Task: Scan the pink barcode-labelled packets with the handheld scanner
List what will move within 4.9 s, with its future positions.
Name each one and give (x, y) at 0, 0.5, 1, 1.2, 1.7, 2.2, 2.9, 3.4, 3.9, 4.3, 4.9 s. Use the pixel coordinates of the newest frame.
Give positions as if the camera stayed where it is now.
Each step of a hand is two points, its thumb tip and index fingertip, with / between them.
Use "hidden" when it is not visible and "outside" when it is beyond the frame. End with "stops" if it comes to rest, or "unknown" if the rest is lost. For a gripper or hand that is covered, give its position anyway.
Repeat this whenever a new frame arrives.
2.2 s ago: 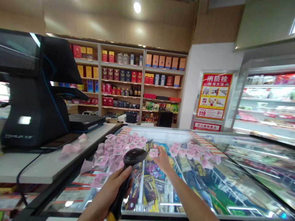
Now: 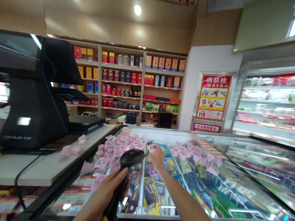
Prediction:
black handheld barcode scanner: (125, 171) (140, 170) (139, 169) (133, 167) (111, 168) (93, 168) (95, 169) (97, 170) (122, 165) (135, 170) (138, 167)
pink barcode-labelled packet: (152, 149) (164, 149) (166, 151) (168, 151) (171, 153) (171, 153) (171, 153) (171, 153) (171, 153) hidden hidden
bunch of pink packets: (98, 182) (98, 182) (98, 182) (98, 182) (103, 173) (107, 166) hidden hidden (137, 162) hidden hidden
pink barcode-labelled packet: hidden hidden hidden hidden hidden hidden hidden (150, 151) (150, 148) (158, 151) (171, 149)
left hand: (129, 169)/(130, 179) (144, 168)/(143, 180) (143, 166)/(142, 176) (138, 164)/(136, 175) (116, 165)/(118, 172) (98, 167)/(102, 171) unknown
right hand: (153, 154)/(153, 147) (165, 153)/(165, 147) (168, 154)/(168, 149) (169, 154)/(169, 149) (149, 157)/(150, 148) (91, 186)/(92, 179) unknown

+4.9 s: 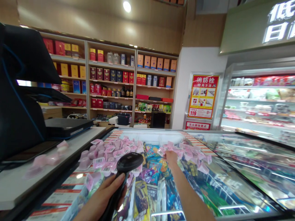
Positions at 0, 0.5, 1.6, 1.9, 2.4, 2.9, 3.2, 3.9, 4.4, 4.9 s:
black handheld barcode scanner: (122, 176) (111, 175) (130, 177) (129, 175) (112, 173) (104, 174) (104, 175) (107, 175) (121, 178) (119, 173)
pink barcode-labelled packet: (137, 170) (137, 170) (157, 154) (160, 154) (164, 152) hidden hidden hidden hidden hidden
pink barcode-labelled packet: hidden hidden hidden hidden (138, 149) (137, 147) (136, 150) (134, 157) (154, 151) (161, 152)
left hand: (127, 174)/(126, 188) (116, 173)/(116, 188) (133, 176)/(132, 191) (132, 174)/(132, 187) (117, 171)/(117, 184) (108, 173)/(107, 188) (108, 174)/(107, 189) (111, 174)/(110, 191) (124, 177)/(123, 192) (124, 170)/(124, 180)

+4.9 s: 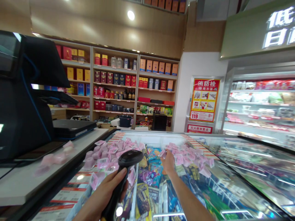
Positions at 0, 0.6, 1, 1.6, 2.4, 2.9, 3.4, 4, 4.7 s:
black handheld barcode scanner: (124, 171) (122, 172) (123, 170) (144, 173) (120, 169) (107, 174) (121, 174) (130, 172) (118, 168)
pink barcode-labelled packet: (131, 177) (131, 177) (154, 159) (161, 158) (171, 159) (171, 159) (171, 159) hidden hidden
pink barcode-labelled packet: hidden hidden hidden hidden (128, 167) (127, 169) (150, 158) (157, 154) (165, 150)
left hand: (128, 169)/(129, 179) (126, 167)/(127, 174) (127, 168)/(129, 178) (148, 172)/(147, 181) (124, 166)/(123, 175) (113, 170)/(112, 181) (125, 172)/(124, 184) (133, 170)/(134, 182) (121, 165)/(121, 178)
right hand: (163, 157)/(165, 150) (132, 186)/(136, 170) (156, 163)/(156, 154) (164, 163)/(162, 153) (149, 163)/(148, 155) (127, 175)/(128, 162) (154, 153)/(150, 157) (159, 150)/(157, 152) (163, 154)/(160, 151)

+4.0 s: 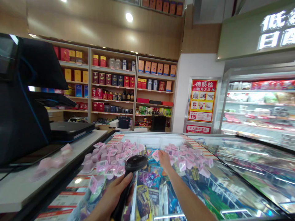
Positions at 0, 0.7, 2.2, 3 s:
black handheld barcode scanner: (130, 174) (118, 170) (125, 175) (119, 172)
pink barcode-labelled packet: (156, 155) (164, 151) hidden hidden
pink barcode-labelled packet: hidden hidden (150, 154) (167, 156)
left hand: (133, 172)/(134, 184) (121, 168)/(121, 181) (129, 172)/(128, 186) (124, 169)/(124, 182)
right hand: (159, 151)/(156, 153) (162, 155)/(160, 152) (150, 159)/(150, 152) (167, 158)/(168, 153)

